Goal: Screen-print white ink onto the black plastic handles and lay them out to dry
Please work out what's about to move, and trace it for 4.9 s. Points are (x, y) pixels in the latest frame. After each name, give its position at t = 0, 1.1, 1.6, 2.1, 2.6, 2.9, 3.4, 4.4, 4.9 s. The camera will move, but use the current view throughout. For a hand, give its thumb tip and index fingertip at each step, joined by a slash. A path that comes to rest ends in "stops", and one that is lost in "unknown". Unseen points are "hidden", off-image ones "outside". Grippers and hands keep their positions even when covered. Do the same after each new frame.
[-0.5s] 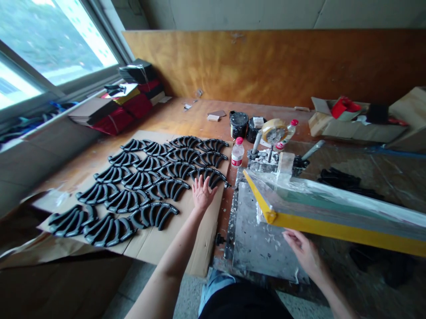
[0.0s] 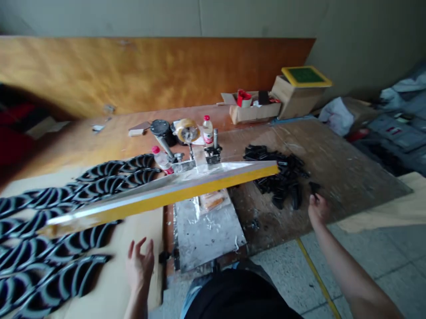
screen-printing frame with yellow edge: (176, 191) (176, 191) (176, 191) (197, 217) (207, 221) (208, 221) (207, 222) (191, 181) (191, 181)
small wooden squeegee: (200, 159) (200, 159) (200, 159) (200, 159) (205, 176) (207, 205) (200, 193) (200, 158) (200, 158)
black plastic handle: (314, 190) (217, 198) (204, 200) hidden hidden hidden hidden (169, 228) (162, 234)
left hand: (151, 242)/(147, 240) (165, 236)/(163, 233) (145, 201)/(146, 196) (134, 215)/(158, 206) (177, 227)/(175, 218) (177, 227)/(175, 219) (175, 228)/(173, 219) (171, 229)/(178, 239) unknown
right hand: (313, 196)/(316, 194) (223, 202)/(218, 199) (211, 203)/(205, 199) (220, 204)/(221, 200) (206, 178)/(202, 175) (212, 207)/(209, 210) (200, 198)/(197, 193) (227, 213)/(223, 213) (247, 205)/(241, 201)

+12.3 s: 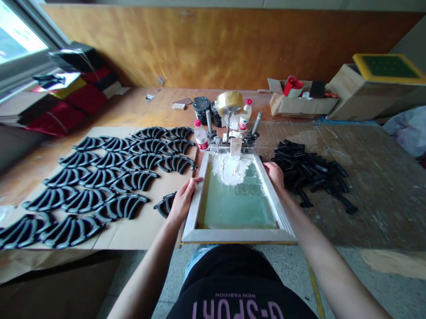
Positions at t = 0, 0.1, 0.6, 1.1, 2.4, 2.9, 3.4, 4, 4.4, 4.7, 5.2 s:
screen-printing frame with yellow edge: (236, 195) (234, 197) (233, 196) (234, 196) (223, 154) (223, 154) (237, 195) (233, 195) (233, 196) (237, 195) (252, 149)
small wooden squeegee: (236, 148) (236, 148) (231, 184) (230, 174) (238, 140) (238, 140) (238, 140) (231, 185) (231, 182) (235, 134) (235, 134)
black plastic handle: hidden hidden hidden hidden (270, 179) (230, 180) hidden hidden hidden hidden (232, 178)
left hand: (196, 180)/(202, 179) (202, 188)/(202, 182) (204, 192)/(202, 185) (204, 191)/(201, 184) (156, 216)/(159, 227) (173, 170)/(178, 174) (194, 180)/(200, 178) (204, 192)/(202, 186) (204, 192)/(202, 185) (195, 181)/(200, 180) (206, 172)/(213, 174)
right hand: (261, 164)/(260, 158) (256, 160)/(256, 150) (237, 183)/(233, 186) (229, 178)/(227, 173) (275, 185)/(269, 183) (235, 183)/(233, 182) (264, 161)/(261, 153) (238, 184)/(235, 186) (232, 183)/(229, 182) (246, 149)/(245, 138) (236, 184)/(235, 181)

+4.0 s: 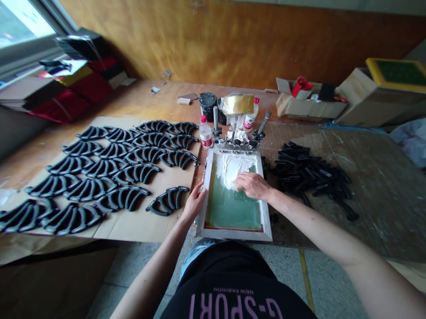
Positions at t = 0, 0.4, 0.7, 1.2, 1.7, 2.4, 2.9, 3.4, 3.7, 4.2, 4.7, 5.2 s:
screen-printing frame with yellow edge: (234, 194) (235, 195) (240, 194) (260, 149) (260, 149) (260, 149) (260, 149) (260, 149) (260, 149) (260, 149) (260, 149) (257, 159)
small wooden squeegee: (236, 183) (235, 181) (241, 134) stops
black plastic handle: (180, 196) (180, 196) (180, 196) (180, 196) (180, 196) (180, 196) (184, 194) (183, 190) (184, 190) (183, 179) (179, 178) (179, 178)
black plastic handle: (171, 198) (171, 198) (171, 198) (171, 198) (171, 198) (171, 198) (176, 198) (173, 192) (175, 192) (174, 180) stops
black plastic handle: (163, 202) (163, 202) (163, 202) (163, 202) (163, 202) (164, 201) (167, 200) (166, 193) (168, 192) (166, 180) stops
black plastic handle: (156, 208) (156, 208) (156, 208) (156, 208) (156, 208) (154, 207) (157, 204) (157, 198) (159, 197) (158, 184) stops
black plastic handle: hidden hidden hidden (237, 177) (147, 220) (145, 215) (148, 210) (149, 203) (152, 201) (151, 189) stops
black plastic handle: hidden hidden hidden hidden (305, 193) (240, 180) (237, 178) stops
left hand: (206, 189)/(204, 183) (207, 189)/(204, 182) (199, 177)/(204, 177) (211, 169)/(217, 171) (152, 215)/(163, 222) (179, 204)/(167, 203) (181, 205)/(173, 204) (186, 199)/(174, 196) (186, 200)/(178, 196) (184, 187)/(176, 185) (181, 181)/(171, 177) (189, 146)/(203, 147)
right hand: (241, 183)/(238, 185) (236, 181)/(233, 180) (251, 149)/(252, 137) (239, 183)/(239, 180) (301, 194)/(299, 190) (245, 177)/(249, 181) (242, 179)/(247, 174) (242, 179)/(247, 174) (242, 179)/(247, 174) (243, 179)/(248, 174) (240, 178)/(242, 170) (232, 197)/(228, 186)

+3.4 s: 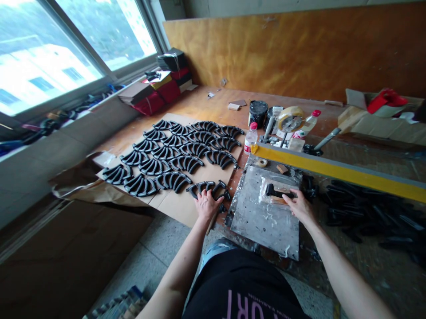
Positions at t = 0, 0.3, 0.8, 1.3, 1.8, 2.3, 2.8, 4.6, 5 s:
screen-printing frame with yellow edge: (326, 168) (326, 168) (326, 168) (326, 168) (323, 180) (275, 210) (274, 209) (325, 172) (325, 172)
small wooden squeegee: (296, 145) (296, 145) (296, 145) (296, 145) (296, 145) (291, 166) (284, 198) (303, 152) (303, 152)
black plastic handle: (220, 188) (221, 189) (222, 178) stops
black plastic handle: (213, 188) (215, 188) (215, 177) stops
black plastic handle: (206, 187) (208, 186) (208, 175) stops
black plastic handle: (200, 189) (201, 188) (202, 177) stops
black plastic handle: (193, 191) (195, 190) (197, 180) stops
black plastic handle: hidden hidden hidden hidden hidden hidden hidden (335, 213) (275, 196)
left hand: (221, 197)/(211, 191) (221, 198)/(213, 192) (221, 185)/(214, 182) (220, 179)/(212, 173) (248, 151)/(258, 154) (248, 197)/(242, 186) (245, 196)/(242, 188) unknown
right hand: (283, 195)/(288, 190) (283, 195)/(288, 190) (283, 195)/(289, 191) (282, 194)/(285, 186) (270, 211)/(267, 198) (294, 174)/(298, 160) (283, 199)/(280, 200) (332, 211)/(331, 207) (271, 194)/(271, 193)

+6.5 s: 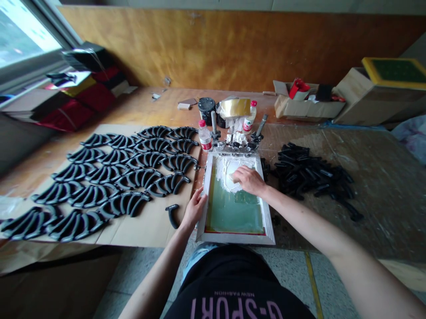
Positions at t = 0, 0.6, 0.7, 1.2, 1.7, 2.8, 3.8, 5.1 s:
screen-printing frame with yellow edge: (235, 198) (244, 186) (248, 169) (242, 156) (242, 156) (239, 198) (235, 197) (255, 154)
small wooden squeegee: (234, 177) (242, 143) (242, 143) (242, 143) (242, 143) (242, 143) (233, 186) (240, 135)
black plastic handle: hidden hidden hidden (209, 201) (163, 216) stops
black plastic handle: hidden hidden hidden hidden (286, 183) hidden hidden (151, 227)
left hand: (208, 195)/(205, 188) (189, 168)/(202, 170) (185, 155)/(199, 155) (207, 200)/(213, 207) (167, 218)/(165, 230) (201, 181)/(206, 179) (208, 194)/(205, 186) (157, 223)/(164, 232)
right hand: (239, 181)/(237, 184) (266, 151)/(265, 148) (261, 165)/(261, 161) (236, 201)/(233, 200) (288, 184)/(288, 181) (264, 162)/(263, 152) (236, 187)/(232, 187) (286, 193)/(280, 189)

